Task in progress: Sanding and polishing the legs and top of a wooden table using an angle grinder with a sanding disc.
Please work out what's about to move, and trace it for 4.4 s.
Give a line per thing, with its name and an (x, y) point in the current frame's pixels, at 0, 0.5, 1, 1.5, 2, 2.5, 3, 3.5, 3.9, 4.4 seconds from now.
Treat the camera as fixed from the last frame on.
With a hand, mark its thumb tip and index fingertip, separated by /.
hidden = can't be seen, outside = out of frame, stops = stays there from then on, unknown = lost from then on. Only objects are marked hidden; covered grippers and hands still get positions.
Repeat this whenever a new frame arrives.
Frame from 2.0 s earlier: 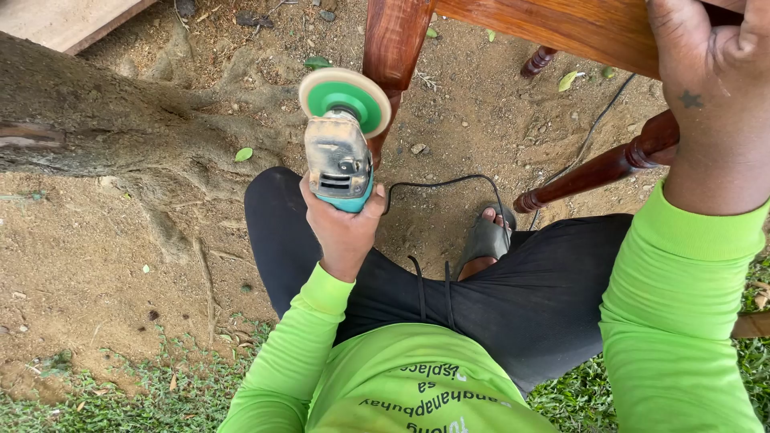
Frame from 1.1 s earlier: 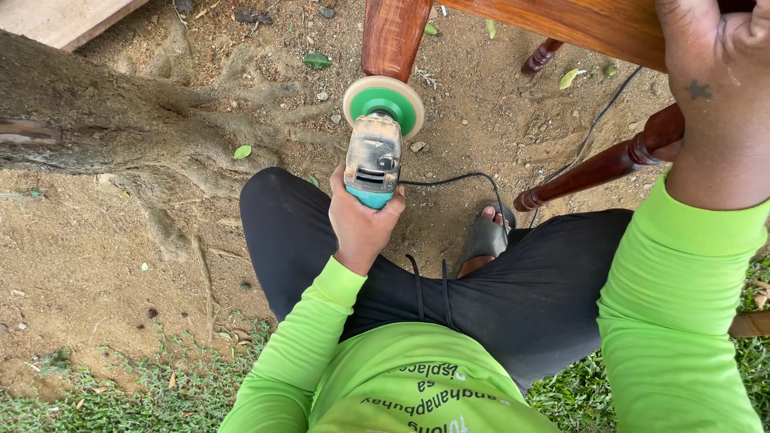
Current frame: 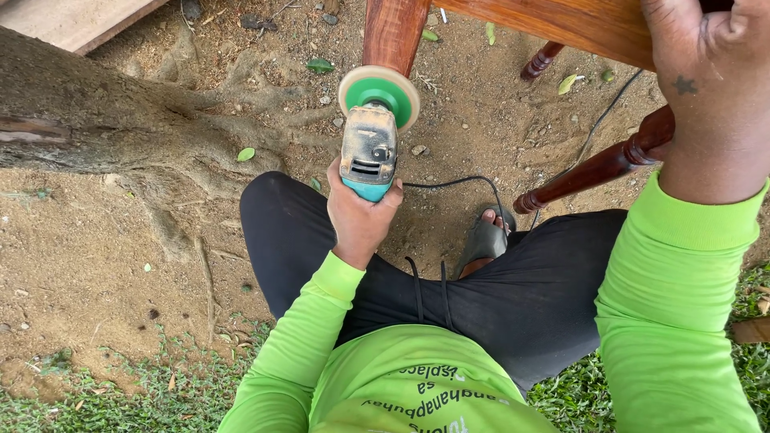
teal angle grinder with green sanding disc: (371, 142) (365, 147) (372, 139) (375, 100) (372, 73) (365, 97) (357, 96) (357, 57) (364, 65) (365, 66)
left hand: (400, 182)/(347, 156) (393, 184)/(342, 157) (398, 179)/(347, 151) (408, 151)/(349, 116) (411, 131)/(342, 90) (399, 150)/(339, 116) (393, 147)/(332, 113) (400, 111)/(332, 67) (402, 123)/(336, 80) (405, 123)/(338, 81)
right hand: (678, 13)/(678, 24) outside (676, 3)/(673, 2) (665, 12)/(666, 3) (654, 11)/(669, 1) (656, 16)/outside (661, 20)/outside (661, 15)/outside (668, 13)/outside (674, 17)/(669, 5)

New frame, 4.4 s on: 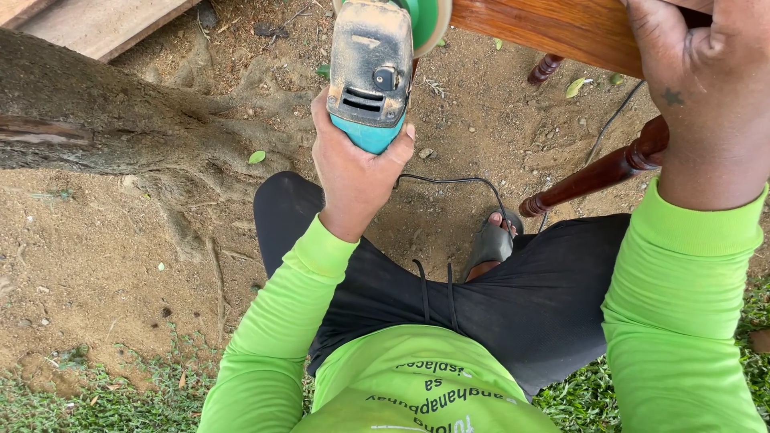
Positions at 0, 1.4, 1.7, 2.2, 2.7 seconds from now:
teal angle grinder with green sanding disc: (372, 72) (380, 74) (375, 78) (390, 77) (384, 92)
left hand: (408, 126)/(346, 86) (414, 125)/(350, 83) (410, 131)/(346, 88) (422, 130)/(356, 82) (415, 145)/(351, 104)

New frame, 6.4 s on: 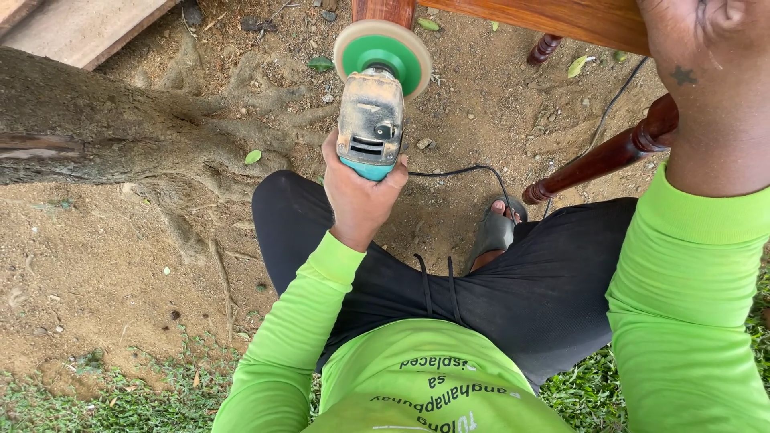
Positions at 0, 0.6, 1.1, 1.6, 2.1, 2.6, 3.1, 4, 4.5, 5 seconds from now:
teal angle grinder with green sanding disc: (372, 114) (369, 107) (366, 101) (365, 94) (368, 86) (367, 81) (366, 74) (328, 171) (334, 171) (304, 239)
left hand: (405, 158)/(345, 124) (403, 154)/(339, 121) (403, 148)/(340, 114) (404, 144)/(333, 107) (407, 139)/(337, 103) (407, 134)/(339, 98) (409, 127)/(338, 89) (360, 185)/(328, 164) (364, 176)/(334, 159) (325, 234)/(308, 224)

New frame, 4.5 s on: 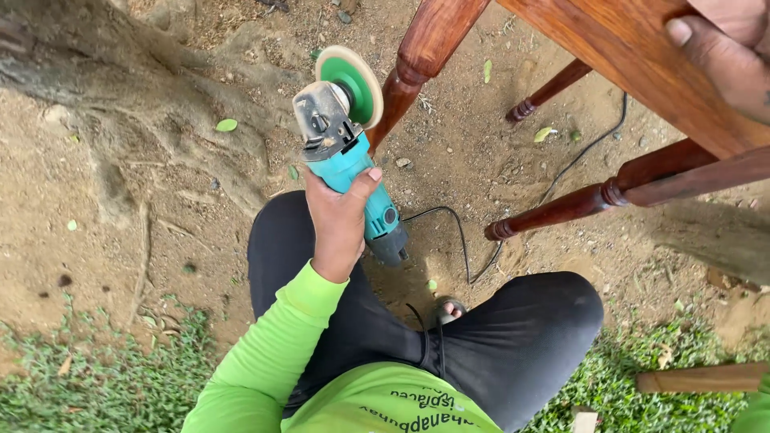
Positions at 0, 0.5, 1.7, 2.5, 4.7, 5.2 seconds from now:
teal angle grinder with green sanding disc: (343, 156) (292, 220) (347, 188) (360, 178) (362, 156) (363, 150)
left hand: (374, 170)/(344, 144) (319, 221)/(298, 206) (364, 183)/(348, 180) (379, 173)/(360, 171) (387, 146)/(360, 150) (392, 139)/(361, 141)

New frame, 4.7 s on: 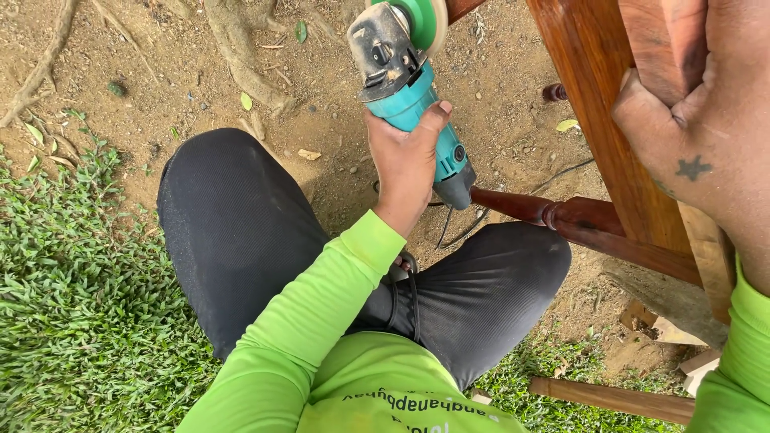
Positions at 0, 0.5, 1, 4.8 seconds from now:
teal angle grinder with green sanding disc: (407, 96) (424, 94) (430, 95) (406, 84)
left hand: (444, 103)/(406, 88) (467, 102)/(425, 80) (474, 104)/(432, 81) (445, 92)/(408, 75)

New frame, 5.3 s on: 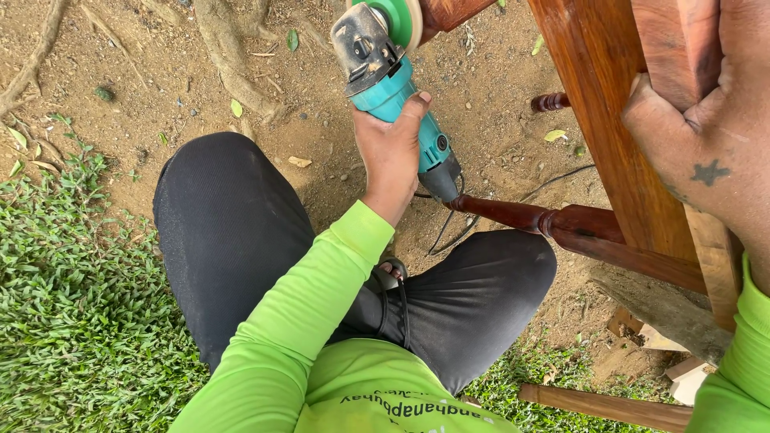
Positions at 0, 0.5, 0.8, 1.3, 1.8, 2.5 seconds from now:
teal angle grinder with green sanding disc: (389, 90) (407, 86) (395, 87) (416, 91) (431, 87) (416, 92)
left hand: (423, 96)/(391, 81) (446, 93)/(406, 77) (427, 92)/(393, 76) (453, 99)/(418, 79) (477, 94)/(438, 72) (456, 97)/(419, 75)

